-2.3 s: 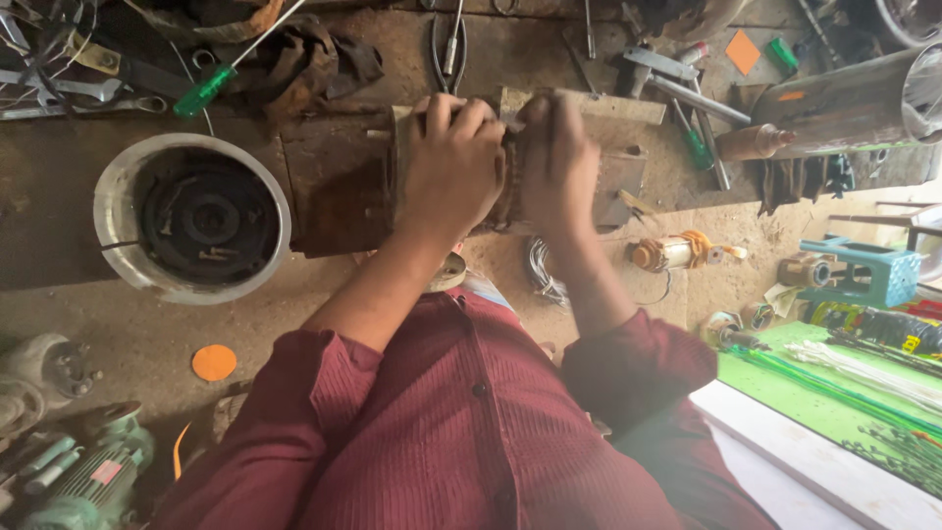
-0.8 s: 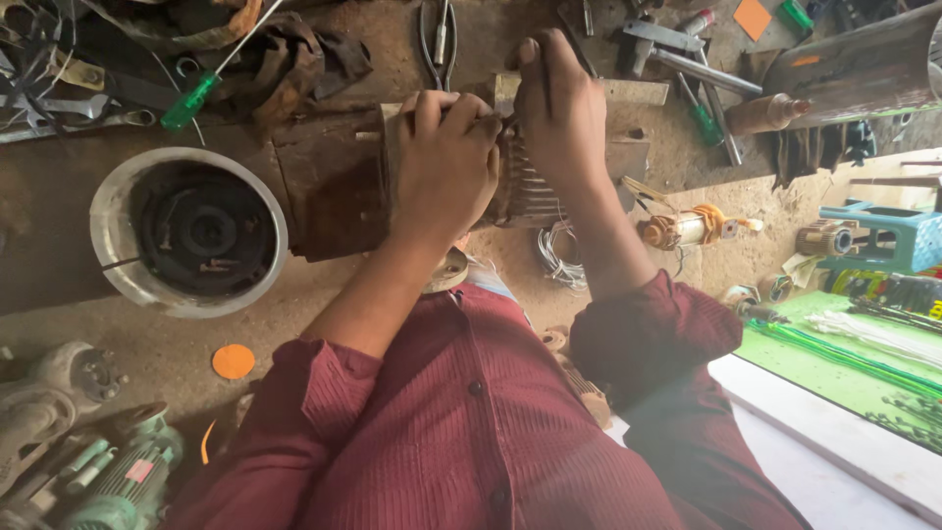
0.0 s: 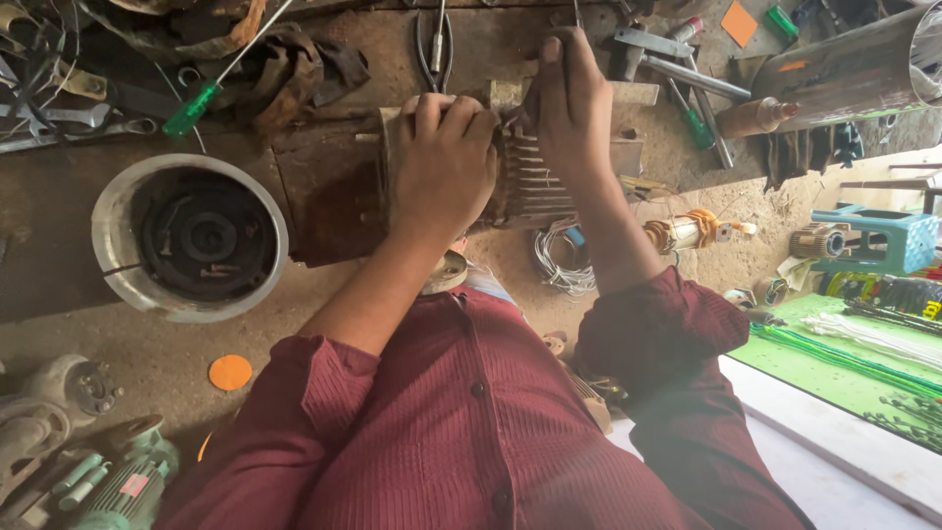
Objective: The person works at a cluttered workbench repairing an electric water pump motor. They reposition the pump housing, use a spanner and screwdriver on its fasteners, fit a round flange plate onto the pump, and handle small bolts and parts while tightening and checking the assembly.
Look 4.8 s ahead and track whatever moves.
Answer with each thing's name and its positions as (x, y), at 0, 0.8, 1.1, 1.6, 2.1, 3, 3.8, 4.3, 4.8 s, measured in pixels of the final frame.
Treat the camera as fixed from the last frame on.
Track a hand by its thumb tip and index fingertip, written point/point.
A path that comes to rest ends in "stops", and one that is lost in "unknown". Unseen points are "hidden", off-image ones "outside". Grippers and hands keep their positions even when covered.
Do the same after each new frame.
electric water pump motor with flange: (508, 169) (506, 168) (502, 165) (503, 177) (502, 177) (501, 166) (500, 175) (487, 183) (494, 175)
left hand: (493, 149)/(492, 117) (490, 143)/(486, 125) (488, 143)/(488, 129) (490, 152)/(485, 121) (490, 152)/(484, 127) (487, 136)/(484, 121) (485, 147)/(476, 133) stops
right hand: (551, 42)/(532, 51) (497, 30)/(492, 57) (516, 132)/(516, 123) (561, 52)/(544, 60) (518, 39)/(509, 54) (551, 101)/(540, 100) (495, 23)/(492, 48) (513, 26)/(510, 62) (518, 33)/(514, 67)

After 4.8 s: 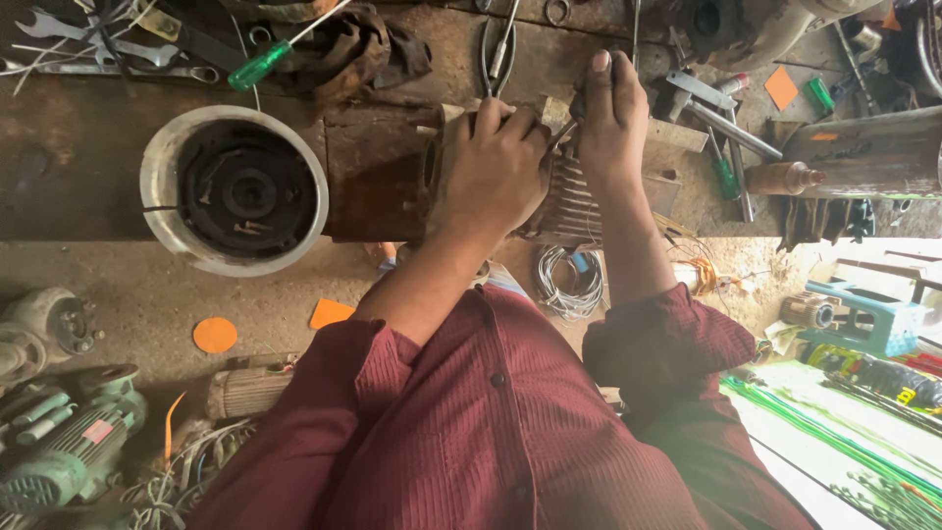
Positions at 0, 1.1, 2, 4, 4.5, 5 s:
electric water pump motor with flange: (553, 183) (588, 174) (583, 163) (542, 84) (546, 67) (539, 85)
small open-ended steel spanner: (564, 132) (694, 138) (657, 240) hidden hidden outside
left hand: (538, 163)/(539, 143) (464, 258)/(429, 198) (462, 276)/(418, 230) (432, 14)/(388, 39) (432, 20)/(375, 40) outside
right hand: (602, 54)/(589, 86) (705, 190)/(699, 157) (682, 251)/(662, 236) unknown

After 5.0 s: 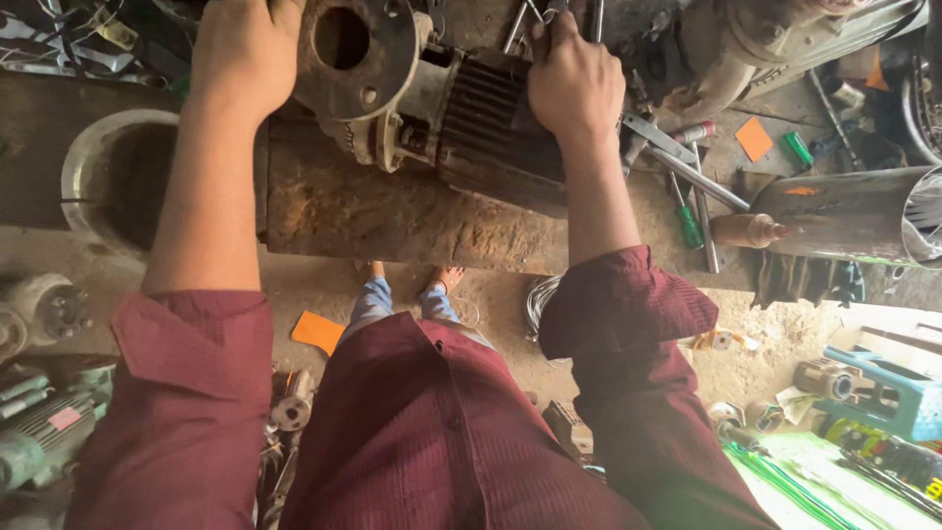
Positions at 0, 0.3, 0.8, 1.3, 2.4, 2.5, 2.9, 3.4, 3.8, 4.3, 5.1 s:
electric water pump motor with flange: (439, 110) (467, 142) (453, 173) (439, 193) (350, 145) (345, 139) (352, 130) (407, 132) (388, 150) (401, 155) (433, 182)
small open-ended steel spanner: (545, 15) (538, 29) (607, 49) (486, 240) (395, 211) (394, 205) (405, 215) (463, 229) (446, 239) (569, 142) (611, 119)
left hand: outside (332, 85)/(310, 108) (320, 178)/(275, 158) (391, 166)/(345, 114) (325, 126)/(292, 70) (320, 125)/(288, 69) (297, 108)/(264, 54) (350, 159)/(328, 104) (298, 156)/(278, 102) (311, 138)/(271, 117) (372, 117)/(343, 88)
right hand: (542, 29)/(557, 34) (547, 45)/(558, 28) (595, 83)/(587, 73) (501, 255)/(505, 243) (399, 241)/(414, 241) (396, 239)/(409, 241) (402, 242)/(415, 246) (454, 253)/(467, 251) (444, 257)/(453, 247) (560, 168)/(569, 152) (607, 140)/(605, 138)

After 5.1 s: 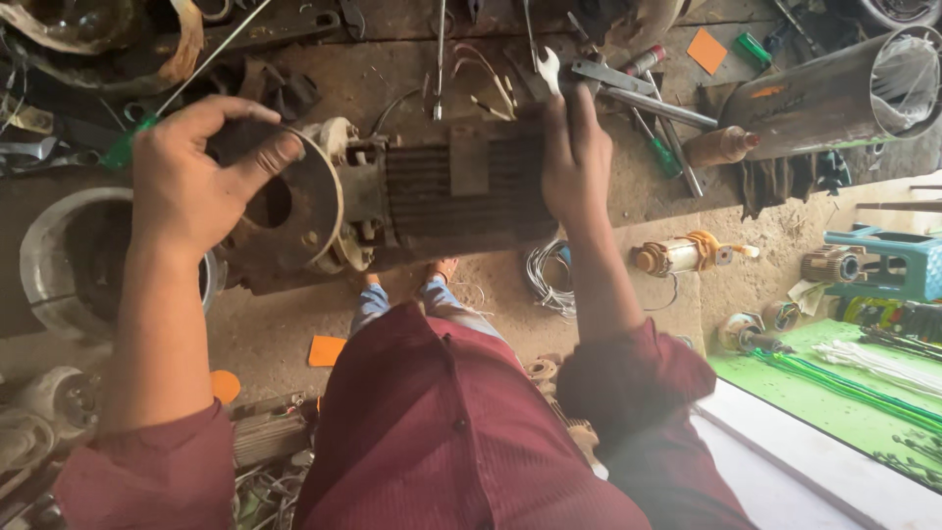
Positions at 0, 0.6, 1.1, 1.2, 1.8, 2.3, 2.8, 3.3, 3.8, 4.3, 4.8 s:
electric water pump motor with flange: (390, 191) (427, 164) (441, 150) (434, 140) (402, 139) (430, 106) (411, 116) (447, 212) (399, 229) (366, 218) (379, 210)
small open-ended steel spanner: (552, 77) (592, 92) (581, 66) (573, 17) (420, 46) (377, 13) outside (526, 210) (427, 275) (418, 269) (423, 277)
T-handle socket wrench: (440, 52) (440, 52) (440, 52) (440, 52) (439, 6) (397, 19) (388, 25) stops
left hand: (305, 144)/(268, 122) (298, 139)/(317, 117) (161, 187)/(249, 230) (181, 193)/(255, 238) (102, 178)/(205, 224) (156, 141)/(229, 188) (213, 122)/(248, 179) (365, 206)/(342, 174) (359, 223)/(325, 166) (343, 219)/(310, 157) (346, 215)/(316, 155)
right hand: (554, 100)/(551, 98) (591, 105)/(573, 104) (587, 79)/(578, 70) (566, 40)/(560, 23) (440, 37)/(415, 33) (392, 1)/outside outside (545, 228)/(544, 212) (434, 301)/(437, 282) (424, 289)/(432, 278) (431, 287)/(438, 283)

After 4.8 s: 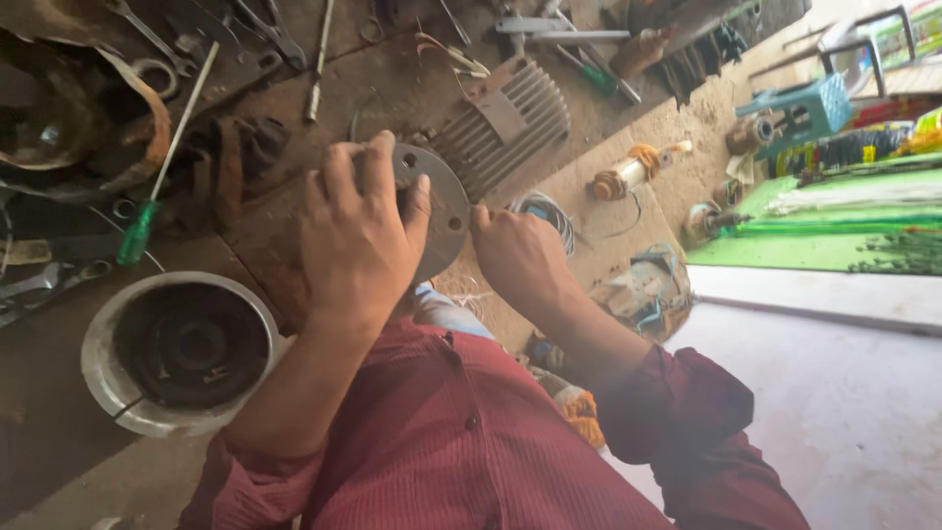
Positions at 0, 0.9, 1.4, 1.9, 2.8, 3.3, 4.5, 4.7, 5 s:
electric water pump motor with flange: (449, 165) (456, 154) (442, 165) (446, 156) (438, 158) (425, 165) (455, 154) (443, 159) (440, 162)
right hand: (487, 235)/(490, 231) (500, 251)/(501, 250) (481, 236)/(483, 214) (482, 239)/(494, 242) (491, 232)/(494, 226) (492, 224)/(502, 228) (462, 243)/(465, 236) (482, 260)/(480, 241) (491, 234)/(495, 230)

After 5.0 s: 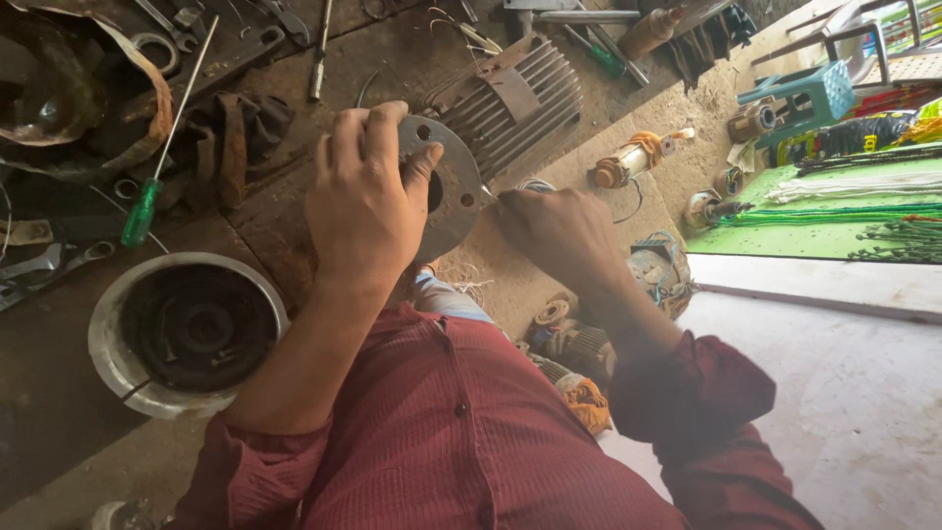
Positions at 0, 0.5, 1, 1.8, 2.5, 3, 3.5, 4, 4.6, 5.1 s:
electric water pump motor with flange: (459, 135) (451, 135) (459, 125) (454, 137) (445, 150) (448, 146) (454, 138) (468, 145) (469, 138) (476, 126)
small open-ended steel spanner: (490, 197) (490, 204) (489, 210) (477, 241) hidden hidden (501, 324) (498, 212) (487, 206) (486, 195)
right hand: (506, 213)/(510, 210) (507, 206)/(518, 211) (492, 221)/(498, 220) (484, 254)/(485, 248) (497, 180)/(507, 179) (510, 201)/(517, 205) (504, 321)/(517, 321) (511, 232)/(520, 233) (487, 221)/(492, 217) (484, 209)/(487, 212)

